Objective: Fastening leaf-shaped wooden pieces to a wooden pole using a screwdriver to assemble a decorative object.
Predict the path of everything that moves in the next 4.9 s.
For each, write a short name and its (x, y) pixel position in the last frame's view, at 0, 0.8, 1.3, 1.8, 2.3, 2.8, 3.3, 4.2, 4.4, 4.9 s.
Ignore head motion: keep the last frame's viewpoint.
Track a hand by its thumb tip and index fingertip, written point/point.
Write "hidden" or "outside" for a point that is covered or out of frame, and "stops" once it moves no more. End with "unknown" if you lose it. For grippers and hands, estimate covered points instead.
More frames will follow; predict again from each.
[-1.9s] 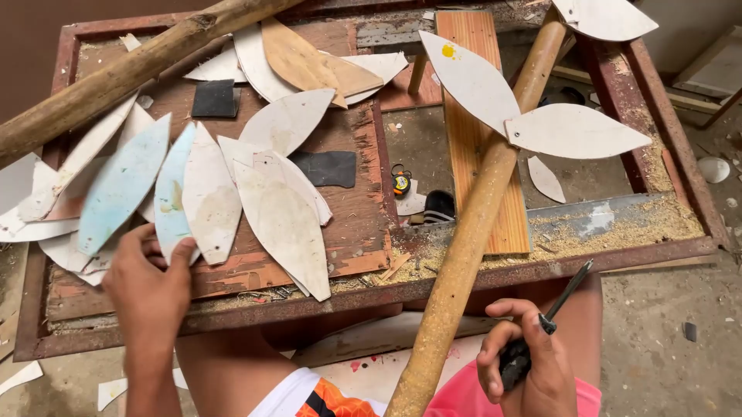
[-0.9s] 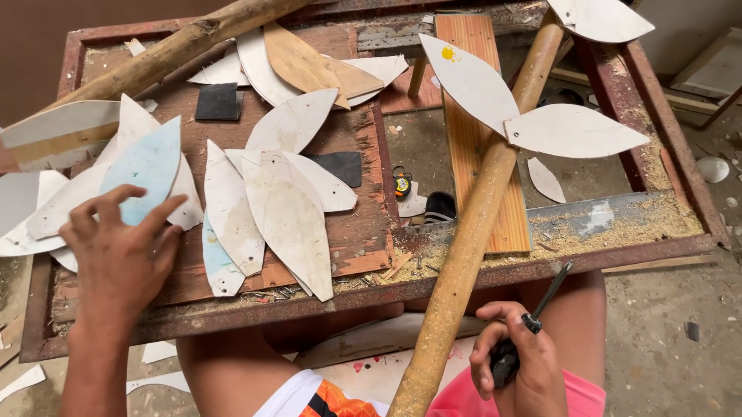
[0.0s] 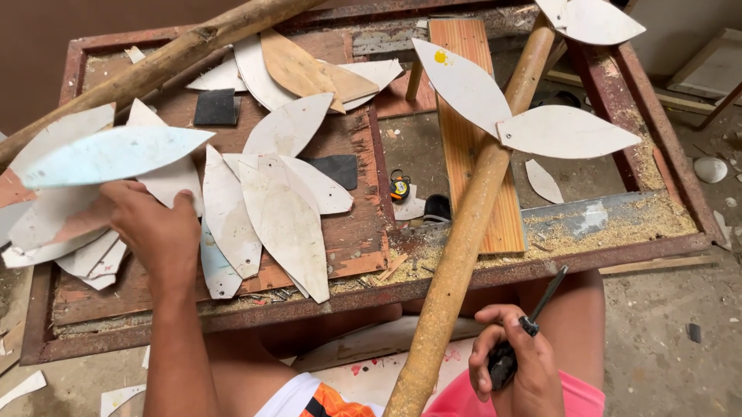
black-handled screwdriver: (522, 334) (505, 334) (342, 262) (375, 221) (527, 244) (507, 251) (522, 251) (495, 245) (478, 254) (507, 242)
large off-white wooden leaf: (284, 225) (284, 225) (284, 225) (327, 207) (478, 194) (453, 216) (472, 218) (450, 217) (415, 234) (381, 250)
white wooden leaf with chipped end: hidden (34, 213) (169, 213) (189, 238) (163, 231) (192, 235) stops
white wooden leaf with pencil line: hidden hidden hidden (289, 224) (289, 224) (289, 224) (294, 222) (368, 223) (379, 281) (457, 230)
light blue wooden leaf: (114, 156) (206, 178) stops
white and pink wooden leaf: (64, 217) (112, 204) stops
left hand: (187, 193)/(143, 188) (72, 251)/(44, 262) (187, 258)/(169, 253) (203, 287)/(186, 279) (176, 278)/(139, 260) (190, 267)/(108, 251) (297, 200)/(256, 182) (341, 271)/(320, 252) (384, 295)/(367, 251) (382, 284)/(370, 254)
right hand: (512, 315)/(480, 317) (478, 327)/(460, 326) (341, 274)/(339, 269) (349, 225)/(355, 212) (497, 248)/(513, 221) (476, 260)/(489, 231) (493, 266)/(507, 236) (463, 261)/(478, 230) (437, 270)/(448, 222) (472, 240)/(508, 210)

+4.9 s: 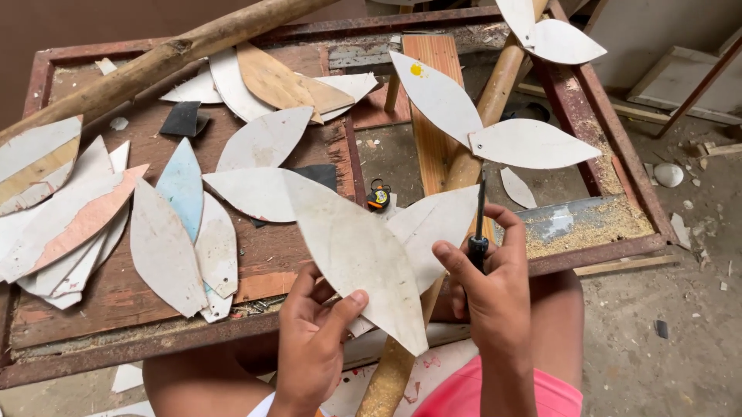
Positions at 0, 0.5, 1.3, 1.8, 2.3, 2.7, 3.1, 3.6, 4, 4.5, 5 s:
black-handled screwdriver: (478, 246) (501, 247) (514, 395) outside outside (518, 332) (526, 317) stops
large off-white wooden leaf: (357, 257) (293, 245) (342, 328) (303, 380) (314, 342) (373, 247) (375, 243) (381, 235) (381, 235) (384, 233) (395, 229)
white wooden leaf with pencil line: (431, 235) (454, 242) (469, 377) (463, 398) outside (483, 290) (481, 281) (483, 280) (483, 280) (487, 279) (489, 279)
left hand: (359, 291)/(346, 262) (309, 275)/(286, 236) (340, 354)/(330, 317) outside/(287, 376) (312, 379)/(302, 344) (370, 265)/(364, 243) (375, 262)/(363, 247) (384, 256)/(369, 243) (383, 257)/(370, 243) (388, 255)/(374, 242) (394, 249)/(384, 230)
right hand: (444, 244)/(478, 215) (484, 239)/(486, 246) (500, 389)/(478, 383) unknown

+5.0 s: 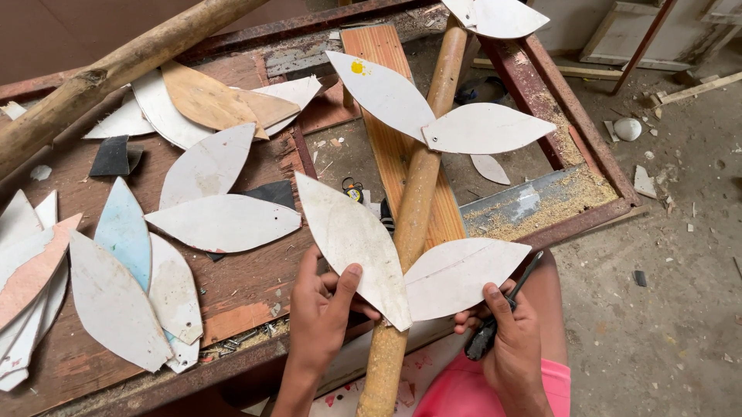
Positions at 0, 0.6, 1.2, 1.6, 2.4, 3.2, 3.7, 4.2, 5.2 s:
black-handled screwdriver: (501, 309) (500, 311) (324, 268) (279, 284) (178, 319) stops
large off-white wooden leaf: (355, 247) (360, 246) (134, 277) (124, 282) (336, 271) (256, 338) (377, 392) (489, 359) (478, 382)
white wooden leaf with pencil line: (463, 277) (463, 278) (273, 280) (223, 269) stops
left hand: (359, 266)/(349, 245) (361, 265)/(350, 241) (156, 318)/(105, 288) (141, 323)/(112, 304) (328, 278)/(339, 274) (205, 374)/(267, 285) unknown
right hand: (489, 286)/(488, 293) (489, 289)/(488, 296) (280, 282)/(285, 255) (269, 318)/(279, 340) (367, 388)/(339, 374) (377, 345)/(394, 341) (471, 356)/(444, 332) (456, 296)/(464, 322) (457, 343)/(472, 352)

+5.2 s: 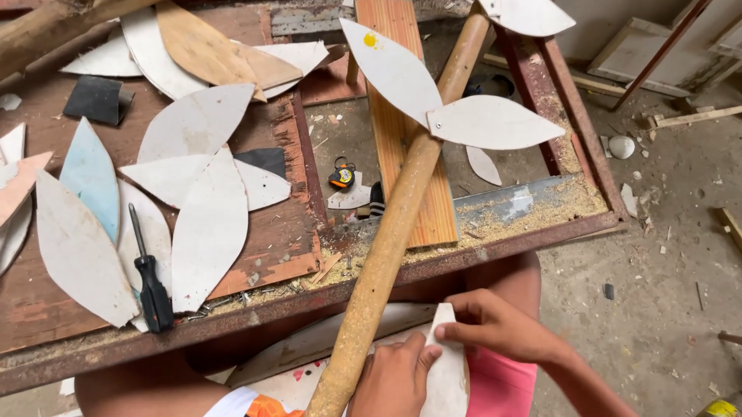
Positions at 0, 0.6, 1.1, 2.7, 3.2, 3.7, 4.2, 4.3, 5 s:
large off-white wooden leaf: (448, 371) (508, 401) (501, 392) (480, 383) (484, 365) (487, 355) (464, 345) (438, 337) (441, 328)
white wooden leaf with chipped end: (83, 250) (83, 250) (83, 250) (83, 250) (83, 250) (79, 244) (105, 249) (217, 268) (334, 287)
light blue wooden leaf: (90, 176) (90, 176) (90, 176) (90, 176) (90, 176) (90, 176) (91, 156) (82, 206) (82, 206)
left hand: (439, 344)/(419, 356) (501, 396)/(498, 373) (501, 387)/(492, 377) (476, 373)/(491, 353) (427, 414)/(439, 393) (83, 255)/(13, 244) (46, 247)/(37, 221) (161, 279)/(162, 239) (335, 308)/(341, 292)
right hand: (433, 330)/(446, 341) (516, 381)/(533, 369) (507, 382)/(537, 374) (642, 341)/(667, 362) (577, 389)/(586, 355) (496, 379)/(492, 358) (473, 355)/(471, 320) (453, 325)/(459, 297) (462, 308)/(464, 281)

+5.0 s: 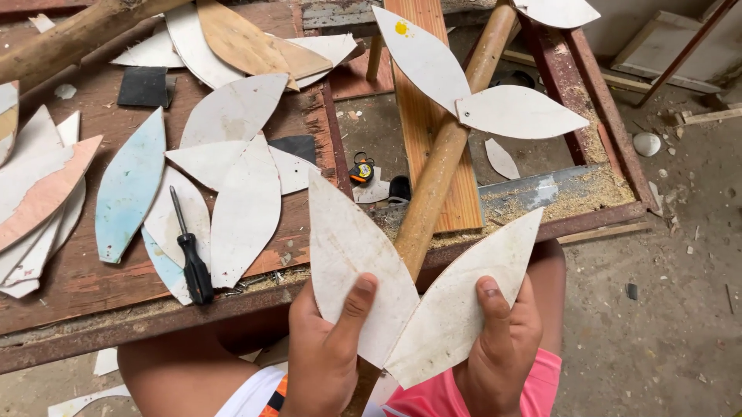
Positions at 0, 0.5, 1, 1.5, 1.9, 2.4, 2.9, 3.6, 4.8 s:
large off-white wooden leaf: (466, 301) (468, 299) (471, 299) (466, 303) (470, 303) (438, 349) (453, 284) (451, 248) (452, 246)
white wooden leaf with chipped end: (359, 266) (354, 264) (369, 255) (385, 257) (381, 255) (334, 297) (362, 237) (375, 205) (377, 204)
left hand: (367, 275)/(369, 265) (364, 293)/(373, 268) (386, 309)/(398, 295) (398, 308)/(406, 285) (401, 320)/(403, 290) (366, 376)/(350, 336) (392, 307)/(381, 295) (396, 260)/(384, 239) (397, 259)/(385, 236)
right hand: (488, 281)/(488, 258) (489, 282)/(496, 251) (494, 282)/(497, 256) (486, 283)/(491, 257) (492, 284)/(496, 262) (455, 349)/(460, 316) (427, 319)/(434, 327) (420, 279)/(425, 272) (421, 277)/(425, 277)

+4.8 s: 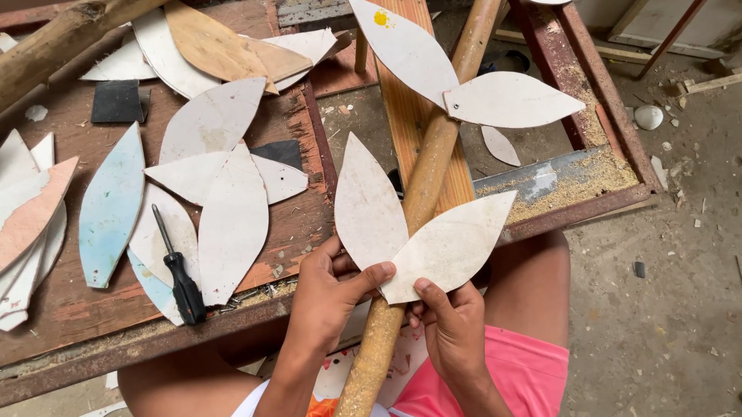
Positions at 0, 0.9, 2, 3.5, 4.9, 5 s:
large off-white wooden leaf: (450, 247) (459, 254) (452, 244) (456, 240) (467, 259) (468, 261)
white wooden leaf with chipped end: (370, 208) (339, 215) (321, 211) (377, 219) (364, 224) (362, 226)
left hand: (391, 267)/(379, 243) (372, 261)/(361, 256) (332, 253)/(328, 260) (385, 257)/(373, 270) (381, 262)/(368, 286) (382, 263)/(367, 287)
right hand: (420, 281)/(424, 280) (425, 277)/(426, 276) (427, 277)/(429, 294) (431, 275)/(434, 307) (435, 284)/(428, 324) (435, 284)/(427, 323)

